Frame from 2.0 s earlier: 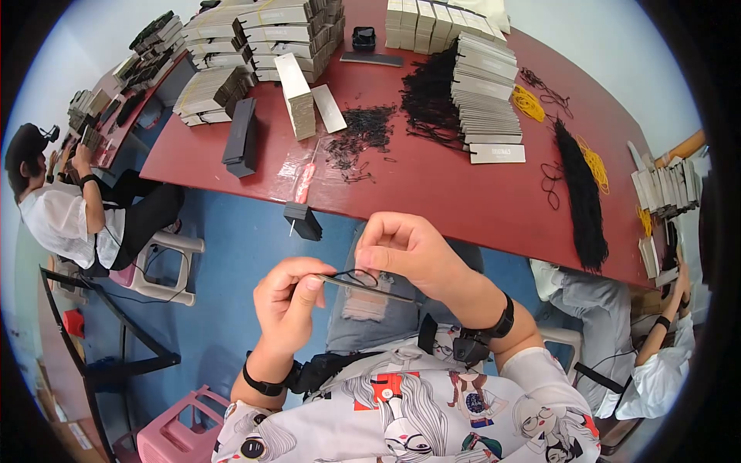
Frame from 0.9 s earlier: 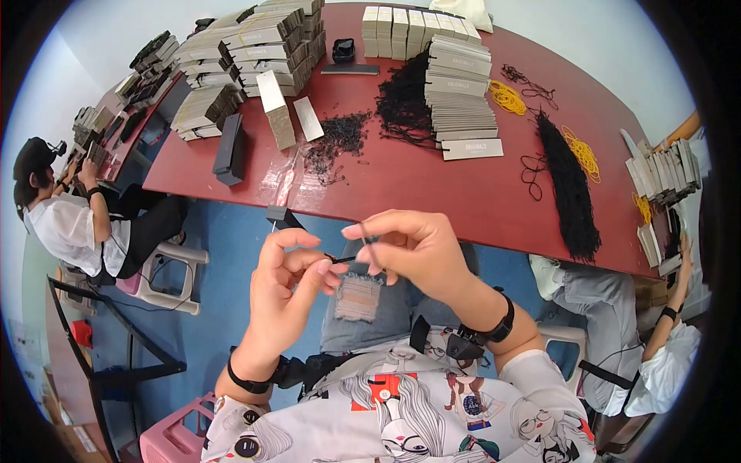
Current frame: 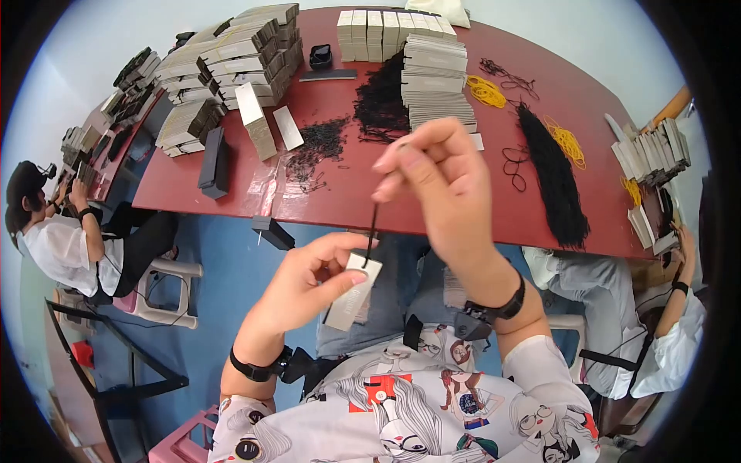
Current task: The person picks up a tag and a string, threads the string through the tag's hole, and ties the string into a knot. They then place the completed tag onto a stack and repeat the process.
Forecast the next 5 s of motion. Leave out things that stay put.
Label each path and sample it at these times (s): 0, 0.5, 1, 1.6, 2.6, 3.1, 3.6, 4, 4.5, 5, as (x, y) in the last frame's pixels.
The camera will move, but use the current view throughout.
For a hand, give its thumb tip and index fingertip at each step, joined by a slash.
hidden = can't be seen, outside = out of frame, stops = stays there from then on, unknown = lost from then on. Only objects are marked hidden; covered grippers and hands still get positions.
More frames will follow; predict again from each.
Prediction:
white paper tag: (353, 292) (405, 247) (443, 148) (449, 139) stops
black string: (374, 220) (357, 227) (397, 140) (391, 141) hidden hidden hidden hidden hidden hidden
black string: hidden hidden hidden hidden (531, 96) (437, 150) (439, 166) (392, 187) (395, 183) (367, 234)
small black safety pin: hidden hidden hidden hidden (342, 159) (341, 165) (343, 165) (341, 167) (339, 166) (361, 222)
left hand: (360, 279)/(367, 248) (354, 218)/(367, 213) (367, 128)/(359, 113) (324, 188)/(323, 181) (324, 167)/(331, 159) (326, 168)/(331, 163) (325, 169)/(332, 161) (322, 168)/(327, 161) (322, 170)/(331, 164) (352, 233)/(352, 216)
right hand: (397, 163)/(397, 148) (421, 256)/(423, 235) (452, 151)/(454, 137) (498, 130)/(503, 123) (522, 53)/(530, 57) (470, 125)/(470, 132) (470, 223)/(471, 213) (393, 194)/(400, 187) (370, 193)/(376, 188) (367, 222)/(367, 222)

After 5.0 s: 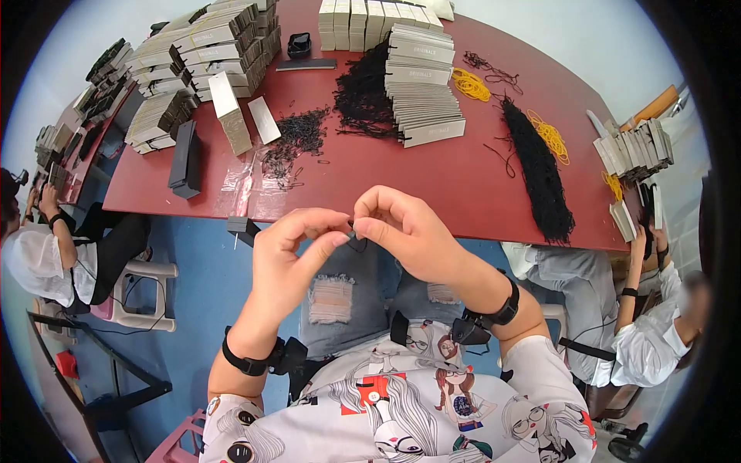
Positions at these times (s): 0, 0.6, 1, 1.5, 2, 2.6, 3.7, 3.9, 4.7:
black string: (357, 237) (354, 230) (345, 231) (365, 225) (361, 233) (358, 248) (357, 233) (352, 248) (357, 270)
left hand: (340, 236)/(340, 217) (342, 236)/(338, 226) (354, 246)/(328, 213) (353, 242)/(349, 233) (347, 245)/(348, 238) (352, 256)/(348, 240) (339, 248)/(336, 242) (346, 257)/(347, 248) (348, 266)/(342, 262)
right hand: (358, 224)/(356, 223) (364, 234)/(364, 229) (362, 241)/(361, 235) (375, 223)/(372, 222) (371, 238)/(374, 233) (368, 255)/(368, 250) (359, 249)/(363, 245) (364, 257)/(365, 250) (366, 270)/(372, 259)

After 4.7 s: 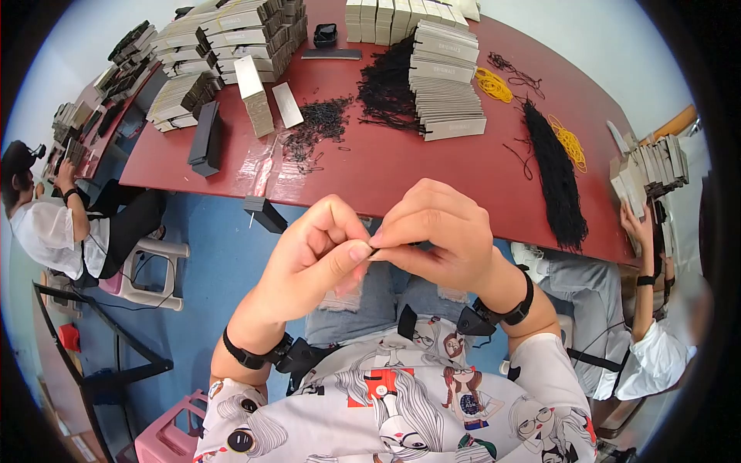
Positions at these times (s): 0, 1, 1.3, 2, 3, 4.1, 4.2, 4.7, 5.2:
black string: (372, 251) (358, 228) (361, 228) (359, 233) (245, 263) (230, 266) (233, 259) (252, 228) (249, 230)
left hand: (363, 246)/(357, 242) (346, 232)/(349, 227) (346, 230)/(350, 225) (348, 234)/(351, 229) (213, 294)/(217, 289) (234, 271)/(238, 272) (237, 264)/(242, 263) (251, 236)/(249, 234) (256, 225)/(253, 219)
right hand: (380, 252)/(387, 240) (370, 227)/(379, 212) (380, 232)/(384, 222) (374, 236)/(375, 226) (301, 218)/(303, 218) (292, 241)/(294, 230) (292, 235)/(294, 226) unknown

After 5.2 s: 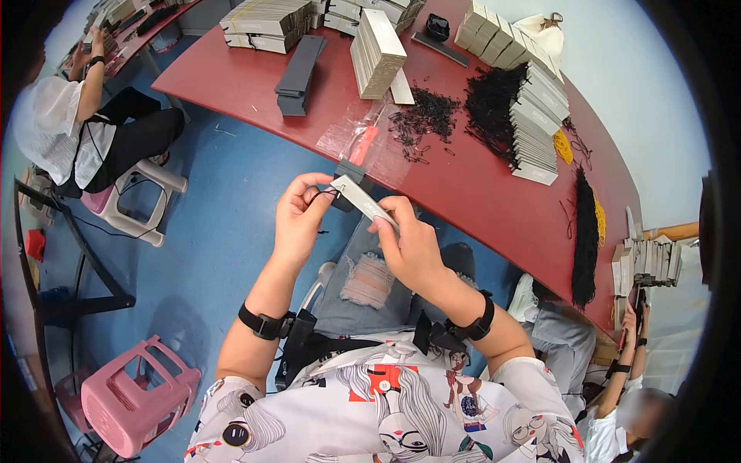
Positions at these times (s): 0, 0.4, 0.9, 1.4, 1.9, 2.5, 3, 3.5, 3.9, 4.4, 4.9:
black string: (321, 197) (323, 203) (330, 203) (327, 210) (318, 220) (351, 194) (472, 244) (498, 241) (513, 245) (588, 240) (468, 223)
white paper tag: (365, 203) (365, 200) (365, 200) (353, 209) (350, 216) (387, 233) (451, 270) (520, 260) (514, 262) (489, 295) (501, 259)
left hand: (332, 194)/(330, 186) (336, 199)/(328, 194) (344, 203)/(340, 199) (343, 222)/(340, 220) (312, 232)/(319, 215) (347, 213)/(352, 208) (435, 248)/(436, 240) (477, 239)/(481, 225) (488, 268)/(502, 226) (496, 294)/(508, 263) (492, 251)/(495, 226)
right hand: (379, 224)/(383, 210) (381, 220)/(383, 207) (379, 219)/(382, 206) (360, 234)/(373, 232) (356, 241)/(357, 225) (418, 213)/(401, 211) (519, 241)/(507, 251) (544, 242)/(546, 222) (532, 269)/(538, 228) (624, 209)/(632, 217) (512, 279)/(512, 232)

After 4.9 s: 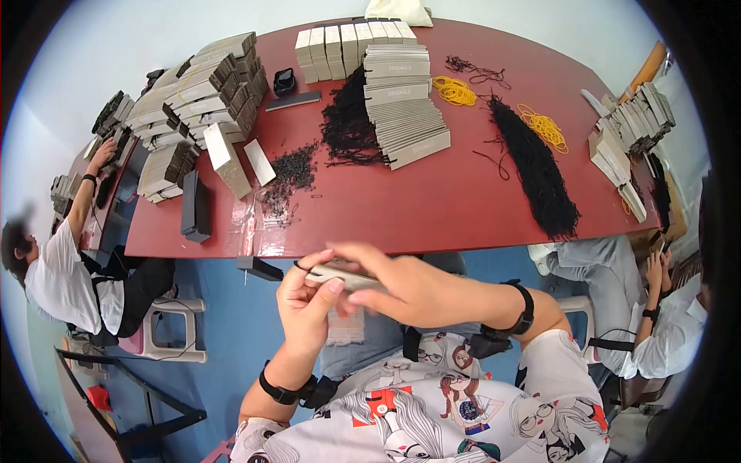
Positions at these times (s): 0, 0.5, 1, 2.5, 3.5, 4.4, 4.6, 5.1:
black string: (300, 266) (368, 179) (359, 167) hidden hidden hidden hidden hidden
white paper tag: (345, 279) (419, 168) (419, 152) stops
black string: hidden hidden hidden (457, 178) (372, 264) (345, 258) stops
small black safety pin: hidden hidden hidden (331, 189) (369, 260) (353, 264) (349, 265) hidden
left hand: (331, 277)/(332, 252) (326, 173)/(334, 162) (313, 194)/(312, 189) (321, 196)/(324, 187) (366, 268)/(362, 249) (347, 273)/(327, 229) (344, 271)/(343, 260) (337, 271)/(333, 263)
right hand: (356, 294)/(344, 251) (430, 167)/(434, 161) (467, 120)/(474, 114) (469, 161)/(470, 159) (378, 259)/(377, 255) (358, 260)/(356, 257) (360, 254)/(360, 253) (356, 261)/(361, 261)

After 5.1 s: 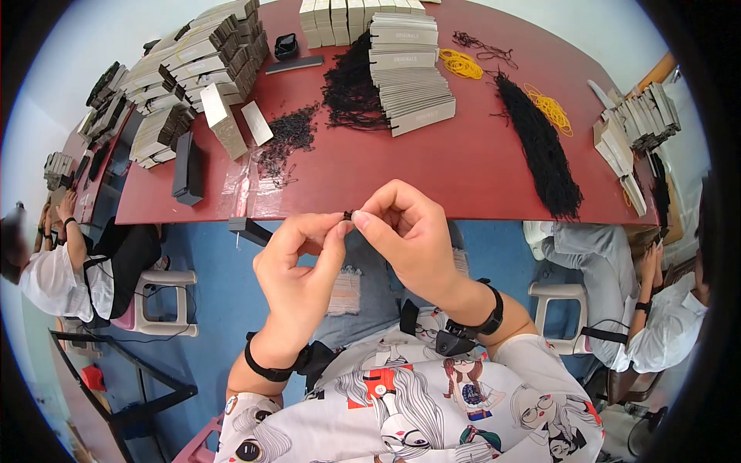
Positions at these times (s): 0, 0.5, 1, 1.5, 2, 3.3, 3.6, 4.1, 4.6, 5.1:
black string: (348, 216) (360, 251) (350, 217) (362, 205) (361, 238) (365, 247) (363, 254) (359, 235) (358, 236) (354, 230)
left hand: (339, 229)/(335, 220) (345, 239)/(340, 225) (325, 217)/(325, 215) (338, 235)/(332, 227) (358, 241)/(356, 235) (355, 239)/(354, 242) (357, 248)/(353, 252) (347, 230)/(345, 224) (350, 239)/(348, 230) (343, 236)/(348, 226)
right hand: (360, 217)/(365, 218) (364, 228)/(361, 222) (367, 220)/(373, 213) (362, 224)/(361, 224) (373, 249)/(380, 240) (379, 243)/(382, 239) (372, 253)/(376, 243) (368, 237)/(369, 231) (367, 234)/(370, 229) (369, 235)/(374, 228)

